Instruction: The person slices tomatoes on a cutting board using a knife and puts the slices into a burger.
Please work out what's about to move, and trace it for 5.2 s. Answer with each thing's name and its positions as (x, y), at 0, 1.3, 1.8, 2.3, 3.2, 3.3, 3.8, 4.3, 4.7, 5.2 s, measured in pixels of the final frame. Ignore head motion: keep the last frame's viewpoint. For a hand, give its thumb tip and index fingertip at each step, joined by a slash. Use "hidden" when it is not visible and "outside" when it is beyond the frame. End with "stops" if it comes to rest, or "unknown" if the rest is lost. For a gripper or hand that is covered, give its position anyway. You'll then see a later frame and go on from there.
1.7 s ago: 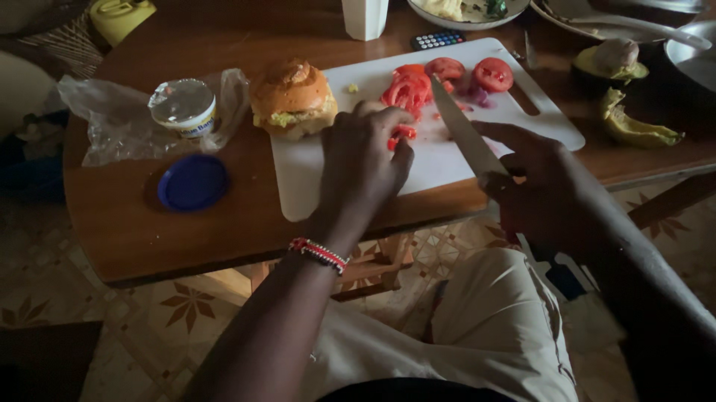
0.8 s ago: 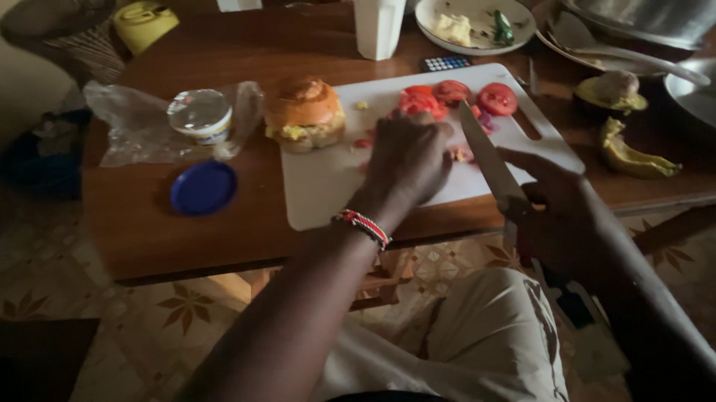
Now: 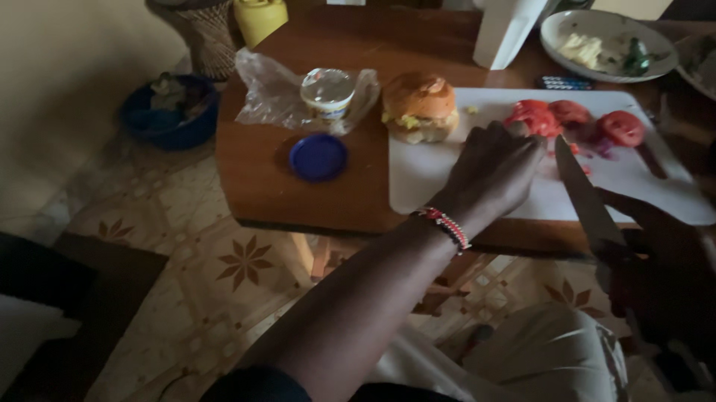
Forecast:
kitchen knife: (597, 223) (685, 227) (695, 221) (632, 200) (570, 210) (565, 210) (556, 201) (563, 202) (594, 211) (589, 220)
tomato half: (621, 130) hidden hidden (567, 150) (529, 184) (530, 184) (525, 188) (525, 185) (538, 182) (536, 158)
left hand: (526, 162)/(532, 160) (637, 154)/(655, 105) (652, 164)/(654, 122) (579, 176)/(576, 138) (529, 204)/(538, 165) (531, 202)/(539, 170) (525, 202)/(534, 181) (528, 204)/(532, 171) (544, 207)/(550, 154) (547, 163)/(547, 150)
right hand: (603, 257)/(605, 206) (680, 260)/(691, 206) (694, 254)/(705, 206) (639, 235)/(636, 177) (576, 235)/(575, 183) (574, 237)/(573, 186) (568, 234)/(555, 173) (567, 228)/(563, 171) (597, 241)/(599, 189) (596, 253)/(593, 196)

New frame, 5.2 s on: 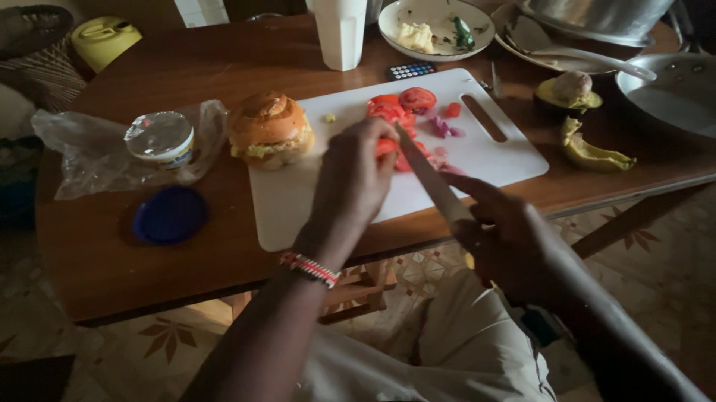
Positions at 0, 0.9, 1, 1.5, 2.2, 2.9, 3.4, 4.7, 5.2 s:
kitchen knife: (442, 197) (436, 194) (424, 199) (407, 209) (443, 189) (410, 200) (404, 202) stops
tomato half: (385, 148) (354, 166) (354, 169) (333, 171) (358, 177) (364, 180) stops
thick round tomato piece: (412, 157) (429, 142) stops
left hand: (396, 151)/(391, 139) (368, 162)/(357, 150) (367, 161)/(358, 150) (340, 154)/(336, 148) (363, 164)/(357, 156) (378, 185)/(364, 158) (383, 184)/(368, 162) stops
right hand: (453, 226)/(442, 172) (444, 213)/(431, 169) (433, 221)/(421, 177) (434, 237)/(407, 199) (449, 207)/(432, 163) (420, 223)/(410, 175) (412, 219)/(394, 181) (416, 227)/(392, 183) (425, 228)/(389, 179)

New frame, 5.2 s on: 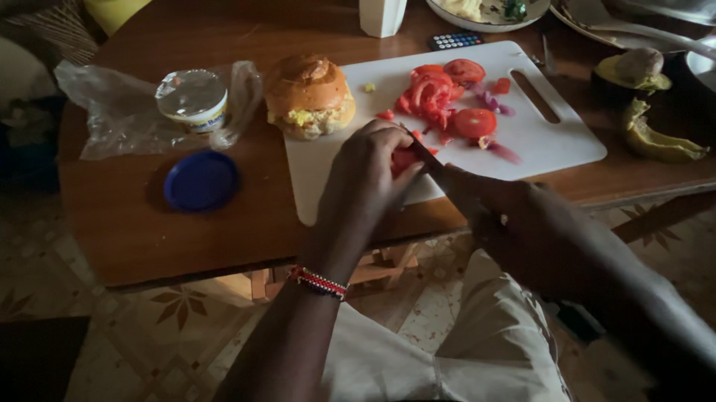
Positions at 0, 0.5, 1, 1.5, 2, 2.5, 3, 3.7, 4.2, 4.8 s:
left hand: (420, 163)/(407, 146) (410, 169)/(399, 142) (408, 164)/(405, 153) (412, 162)/(399, 149) (416, 161)/(397, 151) (413, 162)/(395, 147) (412, 167)/(398, 149) (413, 159)/(395, 139) (411, 154)/(393, 138) (408, 150)/(392, 139)
right hand: (469, 215)/(431, 160) (461, 214)/(445, 163) (460, 210)/(451, 198) (460, 210)/(453, 201) (466, 227)/(427, 169) (466, 219)/(428, 166) (456, 210)/(444, 170) (456, 216)/(446, 189) (457, 205)/(422, 160) (455, 216)/(422, 165)

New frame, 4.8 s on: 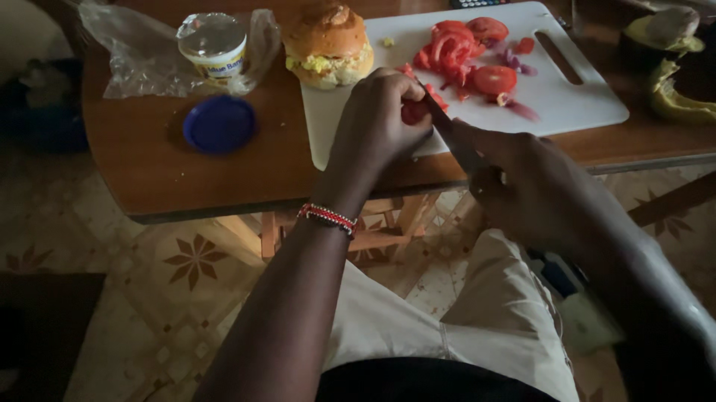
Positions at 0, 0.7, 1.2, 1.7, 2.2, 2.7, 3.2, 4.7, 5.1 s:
right hand: (475, 175)/(443, 121) (480, 176)/(445, 128) (485, 181)/(450, 130) (489, 177)/(467, 135) (473, 157)/(445, 119) (474, 159)/(455, 134) (482, 171)/(437, 117) (480, 164)/(454, 119) (471, 171)/(459, 125)

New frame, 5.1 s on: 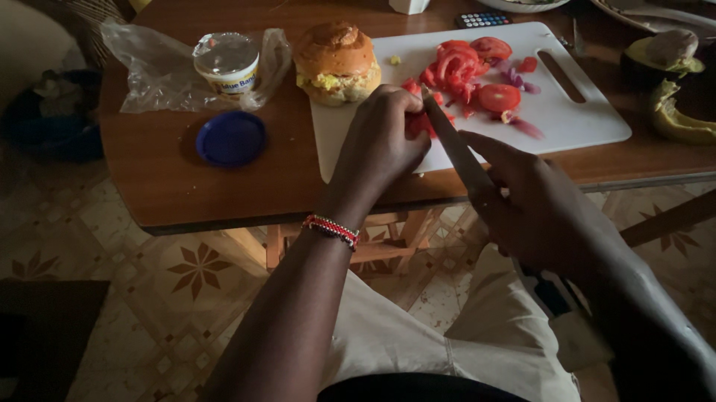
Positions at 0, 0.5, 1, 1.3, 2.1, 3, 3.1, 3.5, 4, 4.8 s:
right hand: (470, 186)/(458, 142) (461, 177)/(456, 153) (469, 186)/(447, 153) (467, 176)/(438, 136) (479, 195)/(467, 159) (476, 196)/(445, 146) (470, 200)/(454, 169) (480, 204)/(461, 176) (472, 199)/(438, 141) (471, 203)/(461, 148)

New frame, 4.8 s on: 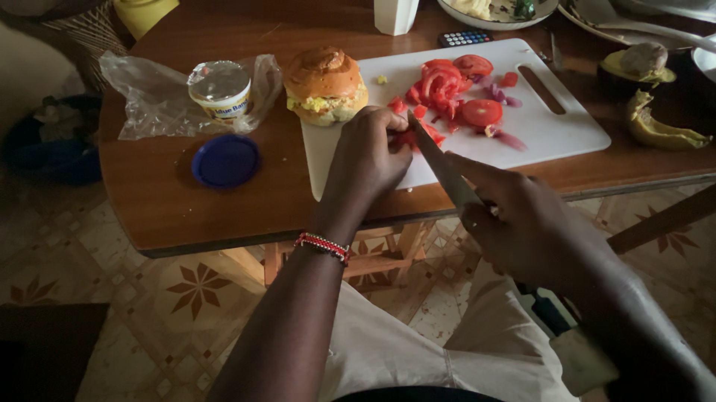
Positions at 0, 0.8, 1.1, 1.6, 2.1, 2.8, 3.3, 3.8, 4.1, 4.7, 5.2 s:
right hand: (460, 212)/(448, 160) (459, 196)/(435, 158) (459, 199)/(428, 158) (457, 195)/(434, 155) (458, 198)/(435, 156) (460, 207)/(439, 159) (456, 201)/(445, 182) (465, 202)/(427, 154) (460, 202)/(455, 189) (468, 217)/(455, 182) (466, 216)/(467, 210)

